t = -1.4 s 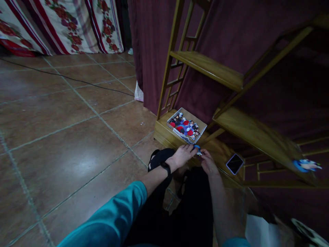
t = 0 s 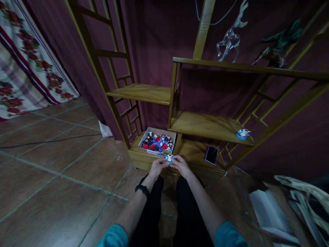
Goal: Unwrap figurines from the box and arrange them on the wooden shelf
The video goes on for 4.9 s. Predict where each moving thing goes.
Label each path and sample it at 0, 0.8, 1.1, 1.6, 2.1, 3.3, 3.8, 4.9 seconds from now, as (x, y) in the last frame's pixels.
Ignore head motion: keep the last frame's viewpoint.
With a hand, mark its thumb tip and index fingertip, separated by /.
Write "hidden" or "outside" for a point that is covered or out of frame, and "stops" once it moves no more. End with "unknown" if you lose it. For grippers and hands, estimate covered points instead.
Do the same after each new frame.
blue cartoon figurine on round base: (170, 159) (171, 160) (172, 159) (173, 161) (175, 163) (171, 160) (173, 161) (228, 135)
left hand: (170, 163)/(170, 161) (171, 163)/(170, 161) (172, 164)/(171, 160) (173, 166)/(172, 162) (174, 168)/(173, 163) (169, 164)/(169, 159) (173, 167)/(172, 161) (231, 143)/(226, 136)
right hand: (173, 160)/(173, 159) (173, 161)/(173, 159) (175, 162)/(174, 159) (175, 165)/(174, 160) (177, 167)/(176, 162) (176, 164)/(175, 160) (177, 166)/(175, 161) (236, 146)/(235, 139)

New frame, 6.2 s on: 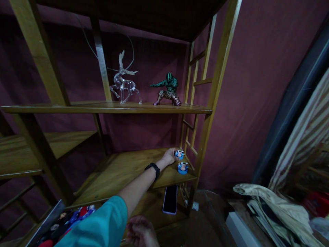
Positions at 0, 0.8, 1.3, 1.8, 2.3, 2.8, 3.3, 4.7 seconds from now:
left hand: (180, 161)/(179, 153) (181, 161)/(181, 154) (180, 161)/(180, 153) (182, 175)/(182, 162) (186, 175)/(185, 162) (187, 176)/(185, 162) (177, 158)/(173, 153) (178, 162)/(176, 150)
right hand: (135, 227)/(133, 223) (133, 229)/(131, 223) (135, 230)/(133, 224) (130, 235)/(128, 229) (128, 237)/(126, 229) (127, 235)/(127, 231) (131, 233)/(130, 228) (126, 235)/(124, 235)

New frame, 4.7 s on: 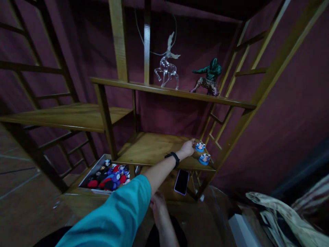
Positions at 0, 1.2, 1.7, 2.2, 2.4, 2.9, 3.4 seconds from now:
blue cartoon figurine on round base: (200, 147) (187, 150) stops
left hand: (199, 151)/(198, 140) (94, 166)/(95, 165) (92, 166)/(95, 164) (112, 170)/(112, 171) (104, 171)/(104, 168) (98, 174)/(101, 167) (99, 173)/(103, 167)
right hand: (151, 193)/(149, 192) (119, 176)/(118, 173) (119, 178)/(120, 177) (111, 177)/(111, 174) (118, 172)/(119, 171) (117, 182)/(117, 178) (116, 170)/(118, 170)

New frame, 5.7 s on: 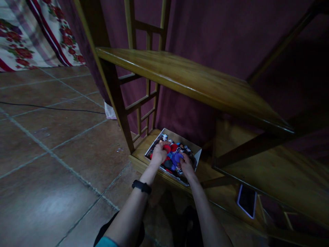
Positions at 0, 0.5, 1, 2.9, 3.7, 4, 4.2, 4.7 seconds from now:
red round figurine base: hidden (166, 148) (165, 150) hidden (150, 142) (148, 140) (148, 140) (151, 140)
right hand: (181, 159)/(179, 153) (180, 162)/(176, 158) (177, 163)/(175, 157) (186, 156)/(184, 153) (174, 149)/(169, 145) (169, 158)/(162, 154) (178, 157)/(174, 153) (178, 159)/(184, 151)

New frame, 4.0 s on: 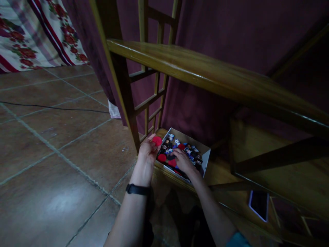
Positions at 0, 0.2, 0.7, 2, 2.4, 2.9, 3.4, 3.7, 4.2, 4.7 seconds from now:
purple round figurine base: hidden hidden hidden hidden hidden hidden (183, 150) (183, 151) (184, 151) (188, 153)
left hand: (157, 145)/(155, 135) (157, 144)/(155, 134) (159, 144)/(158, 135) (168, 156)/(171, 152) (168, 151)/(170, 148) (172, 148)/(175, 146) (177, 149)/(178, 147) (184, 148)/(183, 148) (184, 152)/(184, 149) (191, 155)/(193, 153)
right hand: (177, 158)/(170, 155) (187, 157)/(182, 154) (186, 160)/(192, 151) (192, 157)/(189, 152) (192, 153)/(190, 153) (186, 152)/(188, 153) (187, 151)/(184, 153) (186, 152)/(183, 153) (195, 156)/(195, 152) (196, 157)/(197, 151)

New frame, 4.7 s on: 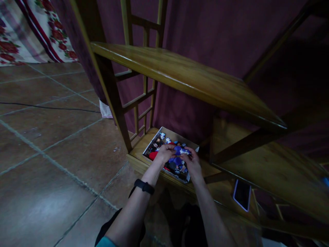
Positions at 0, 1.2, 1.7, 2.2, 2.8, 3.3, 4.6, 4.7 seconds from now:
purple round figurine base: (176, 150) (177, 155) (177, 157) (178, 157) (179, 158) (179, 159) (177, 154) (177, 153)

